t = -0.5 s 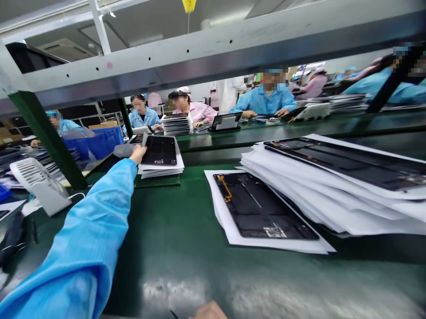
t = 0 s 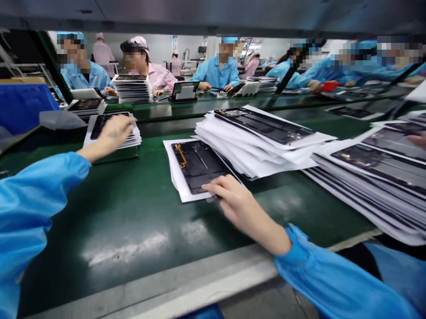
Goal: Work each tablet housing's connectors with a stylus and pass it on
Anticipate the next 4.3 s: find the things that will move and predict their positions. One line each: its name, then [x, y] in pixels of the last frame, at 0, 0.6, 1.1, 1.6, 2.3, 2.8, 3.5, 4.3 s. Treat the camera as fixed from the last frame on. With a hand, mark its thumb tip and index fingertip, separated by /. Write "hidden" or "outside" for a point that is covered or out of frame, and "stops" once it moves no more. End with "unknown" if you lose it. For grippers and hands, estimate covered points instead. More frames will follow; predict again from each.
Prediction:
black stylus: [212, 198] [200, 197] [193, 240] outside outside outside [93, 313] outside
black tablet housing on white sheet: [203, 166] [199, 164] [194, 158] [135, 223] [137, 227] [130, 225] stops
left hand: [135, 129]/[136, 125] [182, 187]/[180, 193] [189, 154]/[185, 162] [98, 239]/[105, 230] [85, 290]/[86, 296] [87, 281]/[87, 277] [79, 281]/[80, 285] [65, 297]/[81, 286]
right hand: [221, 198]/[200, 193] [200, 192]/[197, 195] [200, 183]/[196, 191] outside outside [100, 288]/[88, 306] [100, 283]/[87, 312] [97, 298]/[84, 286]

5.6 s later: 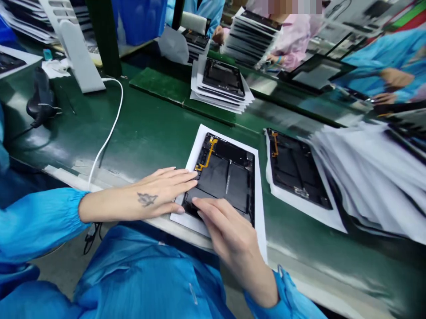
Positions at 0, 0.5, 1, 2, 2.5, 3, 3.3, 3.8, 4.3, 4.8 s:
black stylus: hidden hidden hidden hidden [243, 278] [233, 280] [236, 223] [228, 221] [254, 240] [226, 279]
left hand: [179, 211]/[202, 183] [182, 208]/[200, 185] [184, 204]/[199, 189] [175, 204]/[192, 185] [173, 208]/[189, 201] [173, 207]/[190, 202] [185, 214]/[200, 203] [183, 214]/[195, 204] [182, 212]/[196, 205] [201, 218]/[204, 211]
right hand: [206, 214]/[190, 201] [201, 211]/[188, 204] [193, 212]/[190, 209] [209, 215]/[203, 197] [215, 246]/[209, 229] [217, 240]/[212, 225] [215, 212]/[204, 211] [206, 207]/[196, 209] [231, 224]/[220, 224] [217, 241]/[204, 230]

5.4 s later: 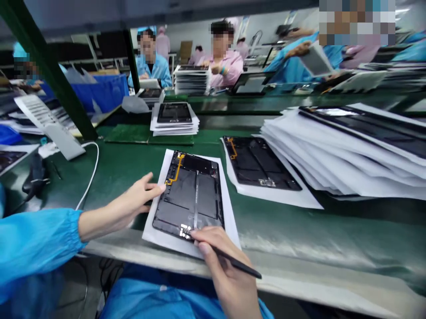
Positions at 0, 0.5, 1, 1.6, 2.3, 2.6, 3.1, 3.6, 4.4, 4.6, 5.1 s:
black stylus: [226, 256] [245, 245] [261, 236] [251, 227] [242, 219] [226, 239] [187, 288] [197, 269] [161, 262] [159, 261] [156, 265]
black tablet housing on white sheet: [192, 197] [184, 105] [179, 109] [173, 114] stops
black tablet housing on white sheet: [260, 162] [260, 162] [260, 162] [257, 166] [239, 177] [194, 218] [188, 207] stops
left hand: [169, 186]/[160, 179] [174, 96]/[170, 96] unknown

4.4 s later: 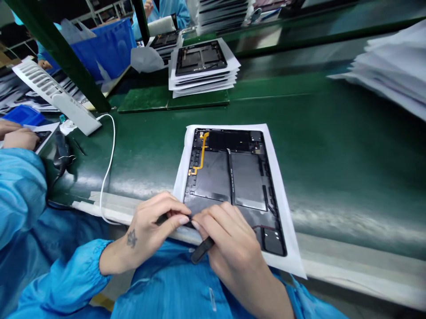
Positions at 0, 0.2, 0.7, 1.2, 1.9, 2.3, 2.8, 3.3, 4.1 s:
black stylus: [203, 248] [201, 248] [199, 253] [193, 254] hidden hidden hidden hidden outside
left hand: [187, 215]/[189, 215] [187, 215]/[189, 219] [175, 212]/[181, 215] [168, 223]/[182, 211] [185, 223]/[196, 191] [192, 224]/[201, 195] [193, 224]/[201, 196] [194, 223]/[200, 195] [176, 226]/[190, 218]
right hand: [205, 224]/[195, 234] [205, 222]/[194, 233] [205, 229]/[187, 215] [201, 230]/[185, 215] [216, 224]/[192, 208] [208, 222]/[191, 218] [202, 228]/[193, 222] [192, 232]/[198, 229] [212, 256]/[203, 241]

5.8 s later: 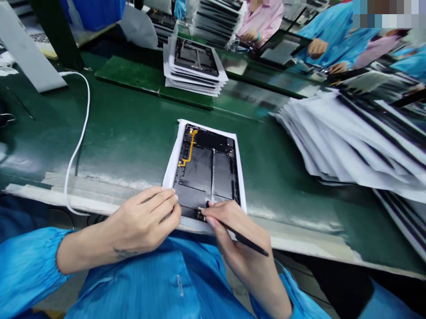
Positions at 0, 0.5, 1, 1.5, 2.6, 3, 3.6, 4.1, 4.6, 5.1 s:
black stylus: [234, 232] [233, 231] [236, 246] [237, 268] [285, 195] [254, 205] [345, 197] hidden hidden hidden
black tablet housing on white sheet: [206, 175] [206, 175] [206, 175] [206, 175] [225, 43] [206, 48] [198, 51] stops
black tablet housing on white sheet: [383, 120] [383, 120] [383, 120] [383, 120] [383, 120] [383, 120] [383, 120] hidden outside hidden
left hand: [172, 212]/[179, 207] [176, 215]/[183, 206] [186, 213]/[188, 208] [188, 217]/[191, 210] [221, 13]/[213, 9] [230, 39]/[225, 23] [295, 140]/[291, 137] [352, 138]/[340, 138] [346, 150]/[335, 146] [366, 135]/[353, 137]
right hand: [213, 219]/[203, 221] [212, 218]/[203, 221] [212, 225]/[201, 224] [211, 233]/[201, 229] [277, 190]/[263, 182] [259, 197]/[243, 189] [345, 192]/[348, 186] outside unknown

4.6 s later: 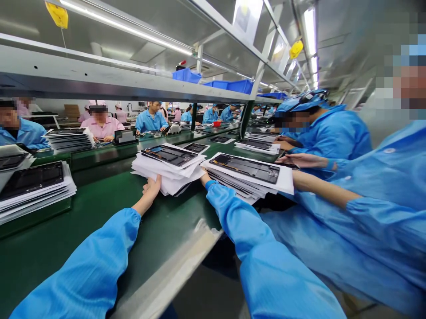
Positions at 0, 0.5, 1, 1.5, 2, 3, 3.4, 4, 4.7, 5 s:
black stylus: hidden hidden hidden hidden [149, 183] [130, 191] [131, 202] [137, 236] outside hidden
stack of tablet housings and white sheets: [169, 168] [167, 166] [168, 171] [138, 182] [137, 187] stops
black tablet housing on white sheet: [169, 154] [165, 150] [165, 155] [132, 167] [123, 169] [118, 172] [114, 171] [83, 195] outside outside
left hand: [165, 177]/[164, 177] [161, 169]/[163, 170] [145, 175]/[147, 174] [108, 201]/[109, 197] [80, 313]/[105, 265] [74, 255]/[95, 238] [87, 186]/[94, 190] [57, 203]/[66, 195] outside outside

